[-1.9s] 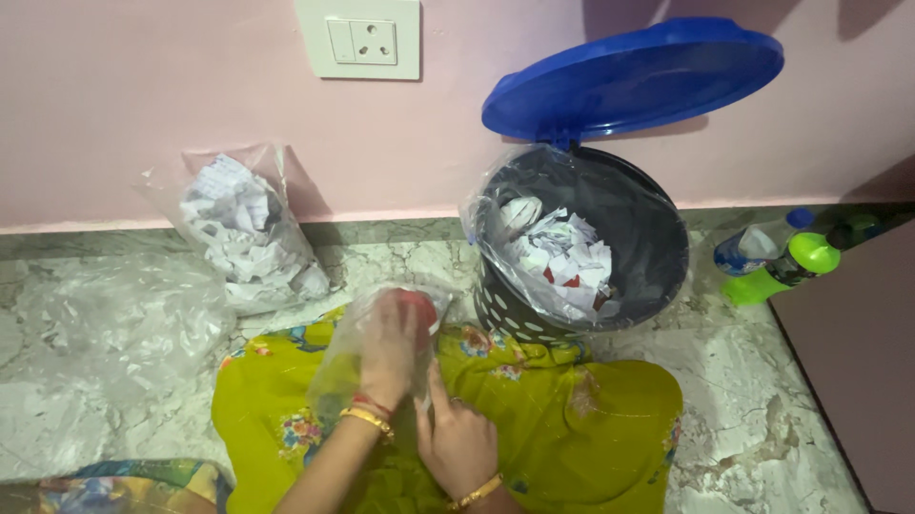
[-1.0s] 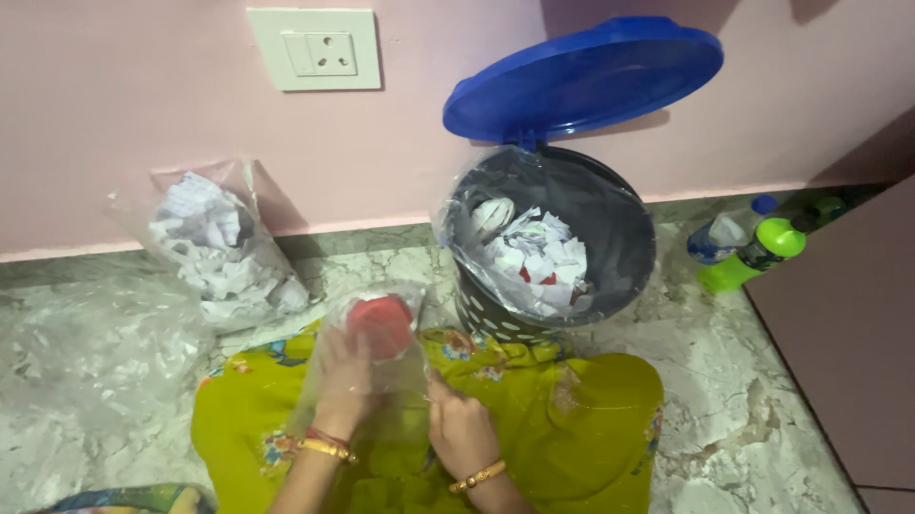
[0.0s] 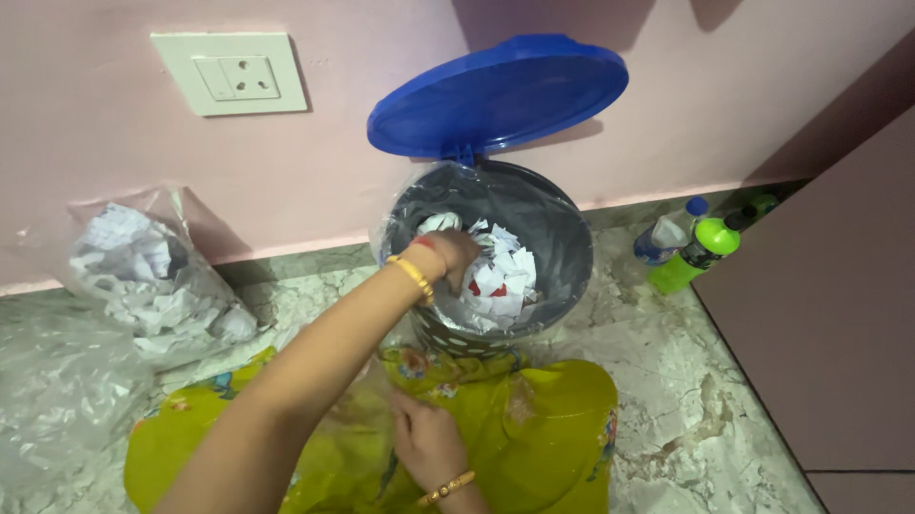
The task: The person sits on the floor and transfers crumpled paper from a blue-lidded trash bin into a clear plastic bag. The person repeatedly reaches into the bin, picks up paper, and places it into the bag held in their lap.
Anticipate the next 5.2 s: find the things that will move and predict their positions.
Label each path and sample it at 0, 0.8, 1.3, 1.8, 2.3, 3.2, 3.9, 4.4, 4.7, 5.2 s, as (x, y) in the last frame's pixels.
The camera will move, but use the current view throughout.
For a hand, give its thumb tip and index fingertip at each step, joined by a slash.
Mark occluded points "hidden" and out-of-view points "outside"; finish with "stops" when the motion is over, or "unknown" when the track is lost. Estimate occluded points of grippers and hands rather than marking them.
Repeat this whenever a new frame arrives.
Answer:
clear plastic bag: (350, 407) (355, 387) (353, 391) (359, 389) (356, 395) (328, 370) (307, 384) (306, 380) (309, 378) (316, 376)
handful of white paper scraps: hidden hidden hidden hidden (473, 261) (306, 413) (290, 372) (319, 372) (296, 370) (329, 373)
left hand: (451, 291)/(460, 268) (458, 304)/(470, 287) (457, 306)/(472, 282) (466, 291)/(474, 277) (471, 277)/(486, 252) (351, 401)/(354, 392) (339, 385)/(311, 357) (341, 362)/(334, 344) (328, 401)/(325, 386) (354, 346)/(350, 341)
right hand: (399, 410)/(392, 390) (398, 408)/(393, 394) (399, 410)/(394, 396) (399, 408)/(395, 394) (403, 404)/(398, 398) (391, 377)/(384, 378) (364, 388)/(359, 391) (368, 401)/(362, 409) stops

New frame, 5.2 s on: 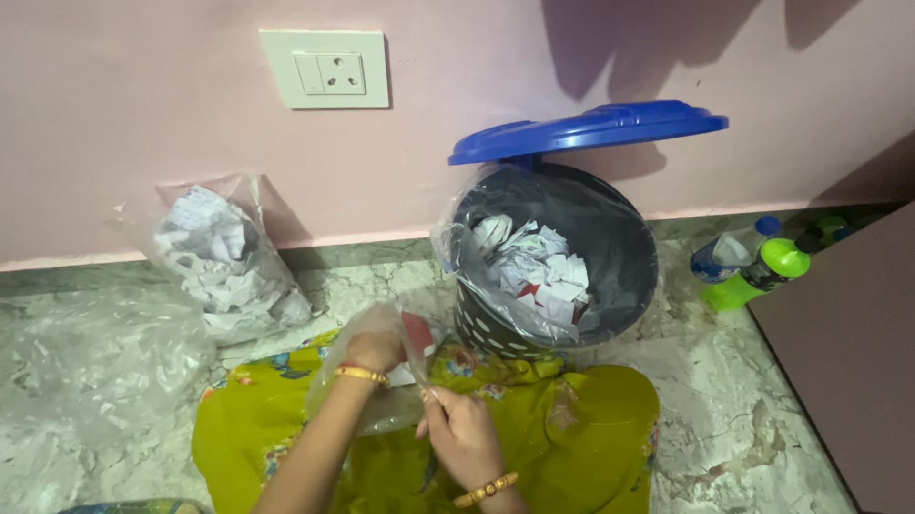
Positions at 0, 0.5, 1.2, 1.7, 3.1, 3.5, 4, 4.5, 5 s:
clear plastic bag: (375, 368) (379, 363) (380, 361) (399, 360) (393, 350) (408, 361) (399, 350) (381, 338) (380, 333)
handful of white paper scraps: (397, 368) (387, 351) (404, 366) (404, 366) (404, 366) (404, 366) (404, 366) hidden hidden
left hand: (402, 341)/(397, 335) (383, 383)/(382, 370) (377, 404)/(385, 389) (384, 372)/(388, 350) (408, 360)/(404, 311) (454, 317)/(442, 303) (549, 295)/(559, 267) (559, 314)/(550, 272) (574, 321)/(553, 283)
right hand: (426, 395)/(419, 406) (425, 380)/(418, 383) (425, 378)/(418, 378) (461, 359)/(450, 374) (455, 355)/(454, 338) (459, 340)/(456, 338) (463, 348)/(457, 337) (463, 357)/(458, 349) (467, 356)/(461, 352)

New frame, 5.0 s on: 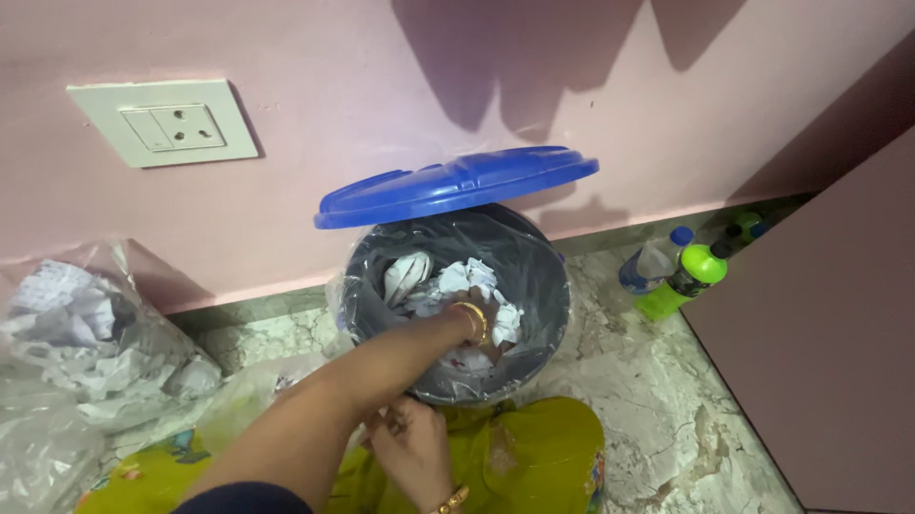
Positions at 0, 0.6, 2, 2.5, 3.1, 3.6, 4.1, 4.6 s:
clear plastic bag: (267, 403) (284, 414) (293, 402) (282, 418) (284, 417) (287, 416) (287, 402) (292, 412)
handful of white paper scraps: (500, 321) (494, 326) (288, 463) (309, 397) (309, 394) (323, 392) (325, 395) (299, 409)
left hand: (505, 349)/(485, 309) (497, 317)/(501, 289) (297, 421)/(301, 425) (326, 387)/(302, 361) (306, 420)/(311, 398) (311, 410)/(320, 392) (330, 397)/(338, 388) (281, 397)/(292, 372)
right hand: (372, 413)/(367, 409) (371, 408)/(369, 398) (358, 400)/(360, 387) (342, 408)/(344, 395) (349, 406)/(349, 392) (353, 408)/(344, 388) (354, 396)/(350, 376) (337, 424)/(336, 384)

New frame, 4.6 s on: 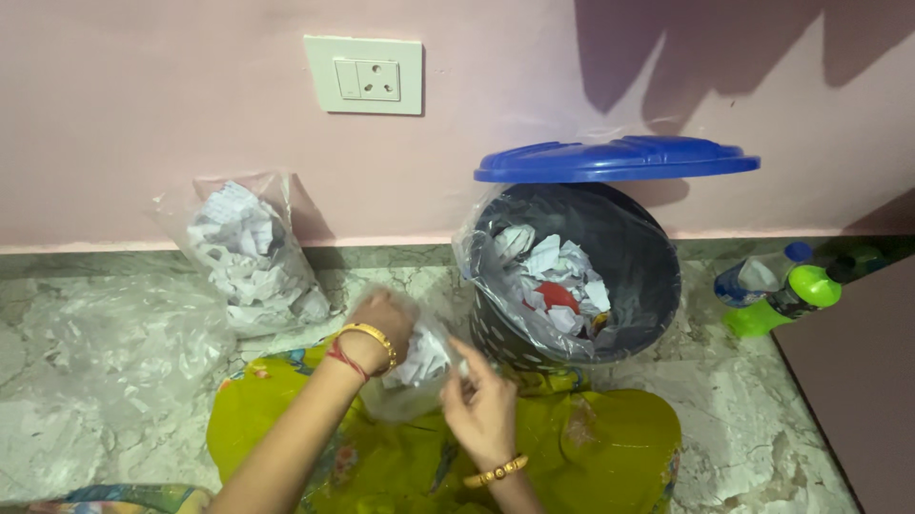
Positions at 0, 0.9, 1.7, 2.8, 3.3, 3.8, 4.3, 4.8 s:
clear plastic bag: (407, 357) (410, 362) (416, 364) (421, 370) (426, 368) (420, 374) stops
handful of white paper scraps: (420, 354) (432, 362) (440, 370) stops
left hand: (394, 343)/(403, 322) (420, 350)/(431, 340) (399, 353)/(405, 347) (405, 338)/(411, 333) (428, 348)/(416, 337) (522, 310)/(517, 301) (524, 310)/(529, 291) (516, 313)/(537, 287)
right hand: (452, 374)/(454, 339) (468, 362)/(466, 337) (475, 367)/(473, 343) (479, 371)/(473, 345) (479, 369)/(475, 346) (480, 378)/(475, 356) (481, 383)/(479, 356) (483, 385)/(480, 361)

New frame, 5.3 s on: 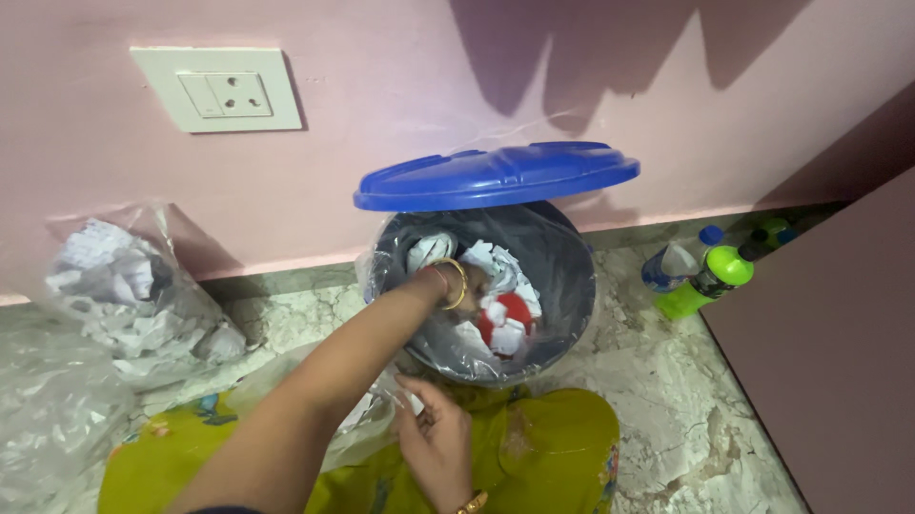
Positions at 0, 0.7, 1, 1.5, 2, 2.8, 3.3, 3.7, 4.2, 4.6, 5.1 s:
clear plastic bag: (336, 408) (345, 404) (346, 403) (337, 409) (316, 393) (315, 406) (312, 407) (317, 406) (304, 407) (313, 407) (316, 404)
handful of crumpled white paper: hidden hidden (472, 329) (453, 297) (323, 461) (316, 400) (335, 387) (356, 378) (339, 384) stops
left hand: (476, 316)/(481, 299) (468, 330)/(493, 300) (468, 322)/(488, 298) (462, 301)/(476, 279) (332, 462)/(348, 438) (312, 387)/(310, 370) (324, 388)/(337, 376) (337, 347)/(348, 349) (329, 387)/(339, 389) (336, 392)/(340, 378) (364, 396)/(359, 386)
right hand: (399, 405)/(396, 380) (403, 398)/(400, 378) (408, 401)/(405, 382) (399, 408)/(396, 383) (397, 398)/(391, 378) (389, 409)/(384, 385) (380, 414)/(378, 385) (377, 420)/(374, 395) (361, 427)/(358, 399) (369, 430)/(364, 399) (368, 435)/(362, 403)

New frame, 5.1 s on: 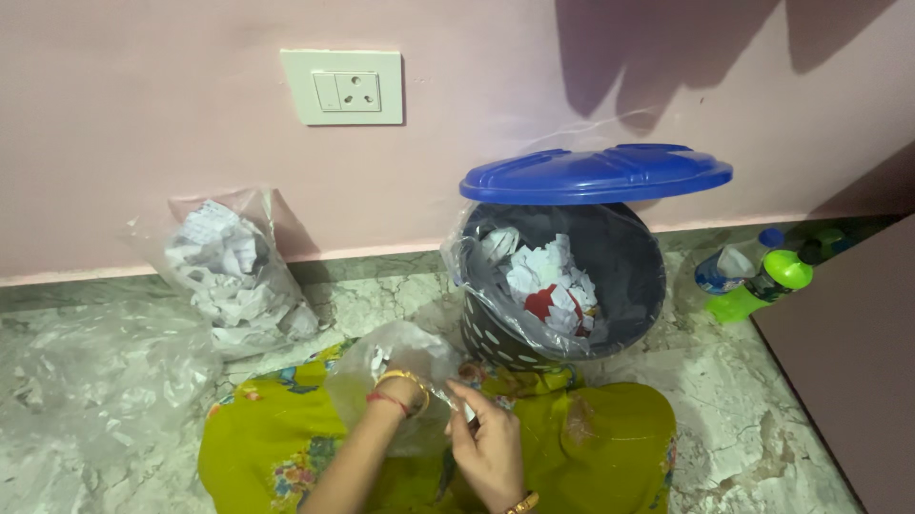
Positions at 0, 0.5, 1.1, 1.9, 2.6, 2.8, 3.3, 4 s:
clear plastic bag: (393, 383) (398, 387) (396, 384) (372, 359) (379, 355) (382, 354) (386, 353) (399, 344)
handful of crumpled white paper: (400, 366) (410, 363) (414, 356) (392, 324) (381, 311) (377, 317) (379, 344) (399, 327)
left hand: (427, 380)/(421, 371) (414, 375)/(416, 356) (414, 364)/(407, 334) (403, 354)/(385, 313) (392, 374)/(391, 333) (385, 364)/(387, 330) (420, 395)/(417, 367) (423, 360)/(426, 353)
right hand: (457, 409)/(450, 381) (452, 406)/(445, 379) (442, 400)/(445, 367) (420, 394)/(442, 352) (434, 404)/(431, 387) (436, 406)/(433, 389) (438, 416)/(433, 378) (446, 412)/(439, 388)

